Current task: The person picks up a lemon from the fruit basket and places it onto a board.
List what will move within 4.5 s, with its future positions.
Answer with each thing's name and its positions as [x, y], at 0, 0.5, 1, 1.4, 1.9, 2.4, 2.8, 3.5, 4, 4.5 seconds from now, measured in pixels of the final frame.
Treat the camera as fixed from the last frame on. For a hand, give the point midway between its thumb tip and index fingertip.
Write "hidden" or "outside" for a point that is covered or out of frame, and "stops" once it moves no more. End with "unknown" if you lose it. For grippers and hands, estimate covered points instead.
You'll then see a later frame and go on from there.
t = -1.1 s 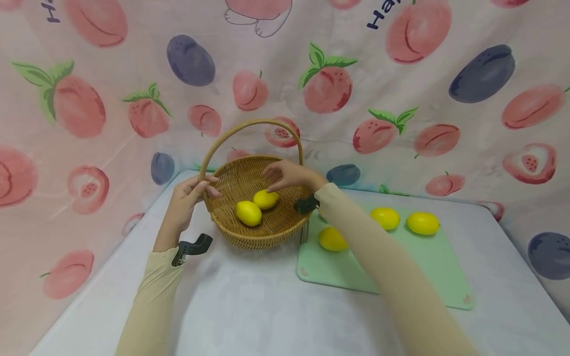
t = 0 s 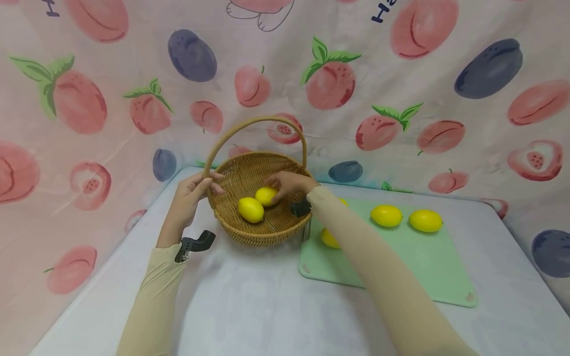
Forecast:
yellow lemon: [266, 196] [268, 206] [273, 215] [274, 219] [277, 212] [276, 210] [270, 205] [264, 198] [263, 191] [264, 187]
right hand: [269, 193] [270, 203] [270, 207] [272, 215] [278, 210] [275, 209] [271, 204] [266, 197] [264, 191] [266, 186]

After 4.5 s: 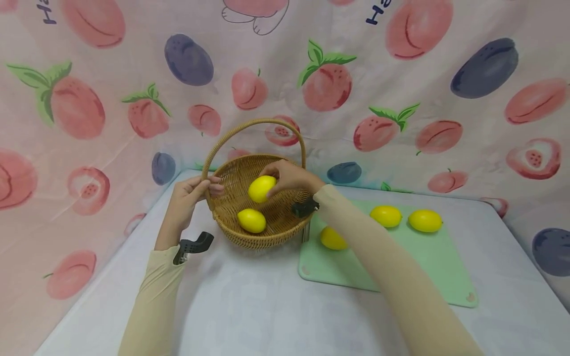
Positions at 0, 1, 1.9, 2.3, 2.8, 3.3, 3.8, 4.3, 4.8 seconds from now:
yellow lemon: [262, 189] [290, 191] [346, 210] [368, 223] [377, 234] [377, 238] stops
right hand: [264, 188] [293, 191] [349, 210] [370, 222] [379, 233] [380, 236] stops

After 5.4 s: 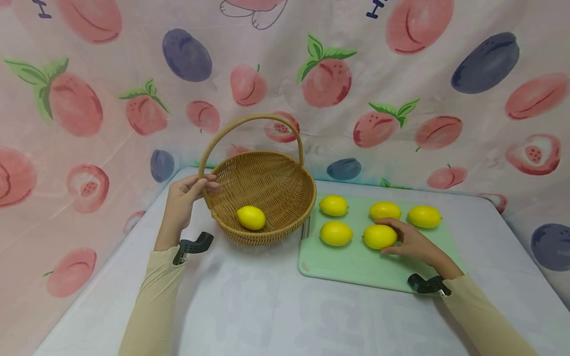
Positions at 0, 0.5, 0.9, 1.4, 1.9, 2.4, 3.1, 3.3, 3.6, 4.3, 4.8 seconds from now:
right hand: [377, 236] [378, 236] [380, 226] [368, 195] [329, 178] [285, 176] [247, 193] [247, 199] [249, 204] [255, 218] [256, 224]

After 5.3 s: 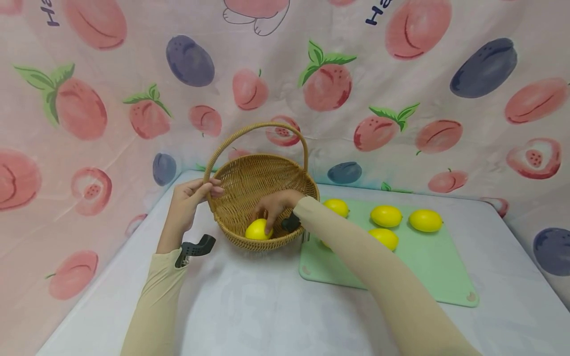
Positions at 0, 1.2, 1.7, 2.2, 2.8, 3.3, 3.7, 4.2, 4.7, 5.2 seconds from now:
yellow lemon: [258, 231] [255, 227] [253, 220] [254, 208] [277, 194] [298, 191] [317, 196] [348, 206] [384, 215] [414, 224]
left hand: [219, 183] [219, 182] [218, 182] [215, 182] [216, 180] [216, 177] [212, 174] stops
right hand: [261, 230] [254, 224] [254, 218] [257, 206] [281, 191] [302, 189] [321, 195] [352, 204] [389, 214] [419, 224]

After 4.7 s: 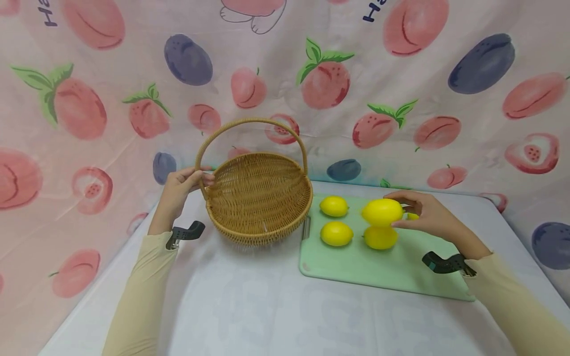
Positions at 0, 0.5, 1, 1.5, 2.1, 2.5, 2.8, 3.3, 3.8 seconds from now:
yellow lemon: [382, 212] [412, 221] [421, 230] [418, 237] [416, 237] [418, 236] [418, 236] [421, 244] [420, 241]
left hand: [211, 171] [209, 169] [209, 166] [210, 167] [209, 165] [209, 158] [207, 153] [206, 151] [195, 131]
right hand: [388, 211] [417, 221] [427, 229] [424, 236] [420, 235] [421, 234] [421, 234] [424, 241] [424, 233]

